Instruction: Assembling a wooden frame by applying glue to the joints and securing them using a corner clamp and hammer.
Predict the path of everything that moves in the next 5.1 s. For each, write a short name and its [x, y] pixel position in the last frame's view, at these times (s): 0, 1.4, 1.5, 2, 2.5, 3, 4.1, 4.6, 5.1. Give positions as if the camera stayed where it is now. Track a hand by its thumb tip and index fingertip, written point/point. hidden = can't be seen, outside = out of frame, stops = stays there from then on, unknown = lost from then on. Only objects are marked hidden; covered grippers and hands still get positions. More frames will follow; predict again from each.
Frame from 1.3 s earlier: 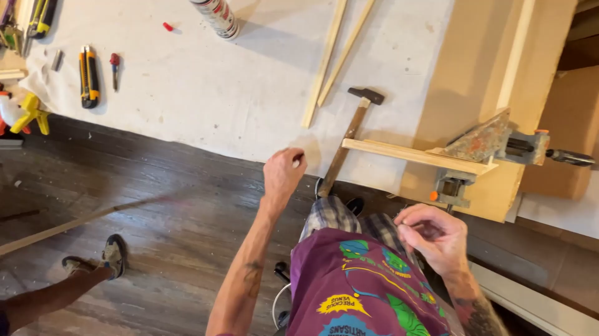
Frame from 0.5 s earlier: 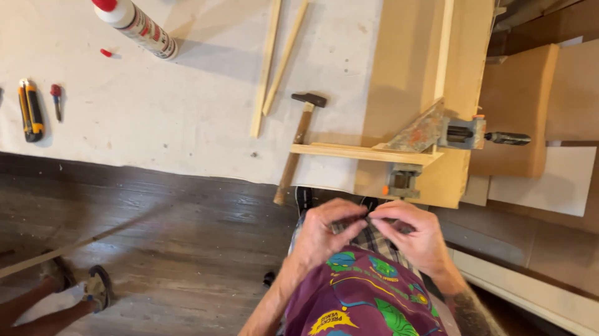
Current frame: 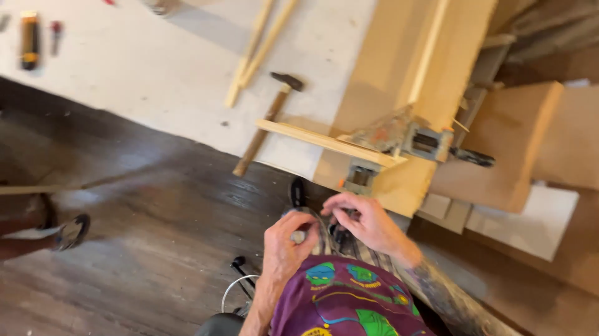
wooden-handled hammer: [269, 119] [459, 145] [467, 160] [449, 189] [434, 158] [438, 183] [423, 181] [469, 201] [468, 201]
left hand: [314, 227]/[317, 225] [375, 164]/[372, 167] [388, 161]/[384, 164] [391, 157]/[384, 163] [393, 156]/[391, 160] [390, 156]/[390, 160] [390, 157]/[389, 160] [385, 174]/[381, 136] [395, 157]/[389, 113]
right hand: [333, 212]/[324, 210] [450, 203]/[453, 191] [457, 216]/[457, 205] [454, 232]/[452, 220] [432, 198]/[442, 190] [452, 220]/[454, 206] [442, 226]/[439, 200] [481, 253]/[490, 223] [482, 264]/[474, 250]

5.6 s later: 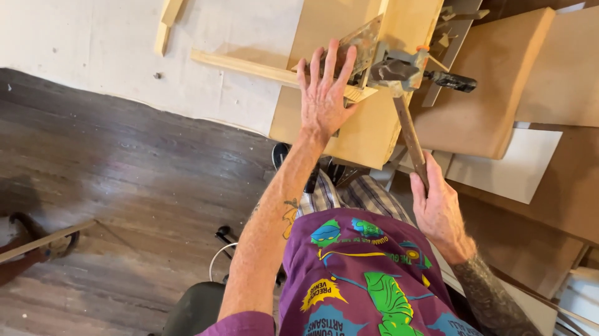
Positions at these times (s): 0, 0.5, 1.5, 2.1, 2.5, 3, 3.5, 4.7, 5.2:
wooden-handled hammer: [405, 119] [393, 123] [394, 119] [445, 128] [365, 22] [74, 46] [79, 52] stops
grey metal corner clamp: [393, 62] [393, 62] [393, 62] [393, 62] [393, 62] [393, 62] [393, 62] [391, 77] [391, 79]
left hand: [361, 105]/[352, 48] [357, 108]/[352, 48] [355, 108]/[352, 47] [364, 120]/[363, 60] [337, 145]/[332, 125] [208, 198]/[205, 199] [284, 180]/[288, 174] [328, 182]/[312, 173] [303, 177]/[318, 188]
right hand: [414, 177]/[422, 153] [409, 170]/[410, 152] [412, 165]/[413, 143] [454, 188]/[454, 167] [374, 117]/[388, 69] [84, 92]/[85, 63] [402, 85]/[406, 84] [474, 62]/[447, 107] [456, 104]/[458, 93]

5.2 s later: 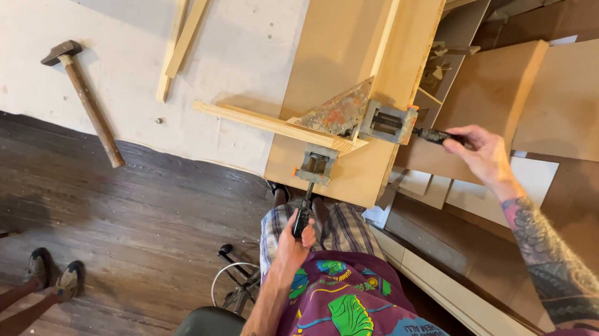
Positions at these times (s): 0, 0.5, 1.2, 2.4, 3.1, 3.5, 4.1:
paint-stained triangular block: [341, 112] [341, 112] [341, 112] [299, 58] [291, 63] stops
L-shaped wooden frame section: [382, 47] [382, 47] [382, 47] [382, 47] [387, 38] outside [349, 163]
grey metal corner clamp: [379, 122] [378, 122] [375, 122] [364, 114] stops
left hand: [298, 211]/[312, 223] [312, 223]/[300, 224] [326, 173]/[291, 151] [298, 85]/[283, 46] [323, 133]/[333, 112] [256, 32]/outside [314, 231]/[318, 168]
right hand: [446, 144]/[448, 133] [446, 125]/[440, 146] [435, 146]/[450, 126] [462, 121]/[462, 128] [369, 71]/[382, 63] [418, 6]/outside [361, 191]/[382, 62]

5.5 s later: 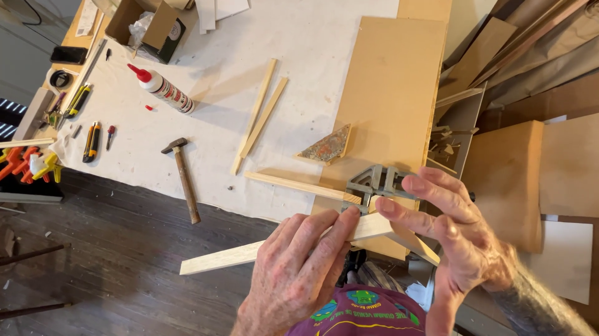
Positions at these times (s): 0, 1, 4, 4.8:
L-shaped wooden frame section: [369, 226] [385, 264] [166, 146] [157, 153]
left hand: [348, 237]/[351, 209] [357, 262]/[372, 241] [150, 215]/[143, 209] [163, 187]/[147, 180]
right hand: outside/[449, 224] [423, 282]/[337, 186] [345, 212]/[345, 212] [257, 130]/[273, 122]

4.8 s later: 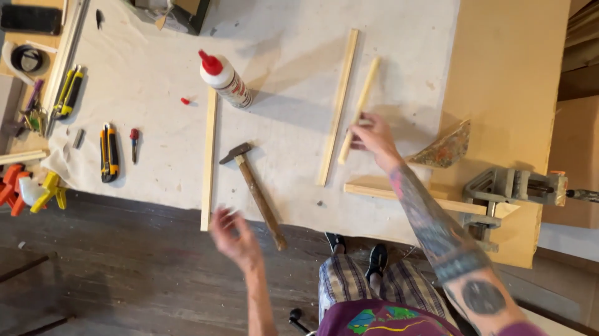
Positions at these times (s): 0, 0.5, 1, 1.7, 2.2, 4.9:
longer thin wooden strip: [338, 107] [336, 98] [389, 105] [491, 234] [367, 331] [284, 159]
shorter thin wooden strip: [359, 110] [472, 138] outside [494, 228] [406, 248] [300, 139]
left hand: [238, 211]/[218, 205] [337, 122]/[331, 111] [382, 128]/[378, 104] [442, 269]/[449, 244] [406, 277]/[410, 254] [96, 114]/[61, 100]
right hand: [350, 128]/[360, 115] [485, 204]/[495, 165] outside [566, 229]/[565, 211] [419, 245]/[419, 245] unknown

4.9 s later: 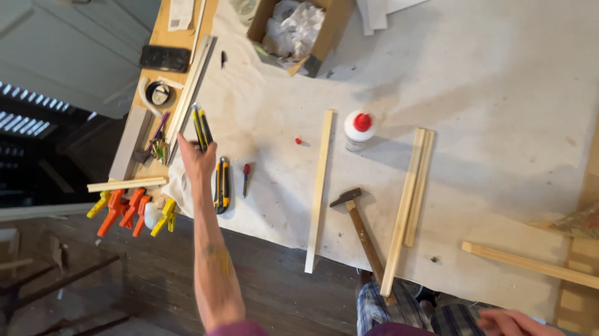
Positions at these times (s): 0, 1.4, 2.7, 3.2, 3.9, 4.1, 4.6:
yellow and black utility knife: [202, 129] outside outside outside outside outside outside
left hand: [217, 147]/[189, 134] outside outside outside outside outside outside

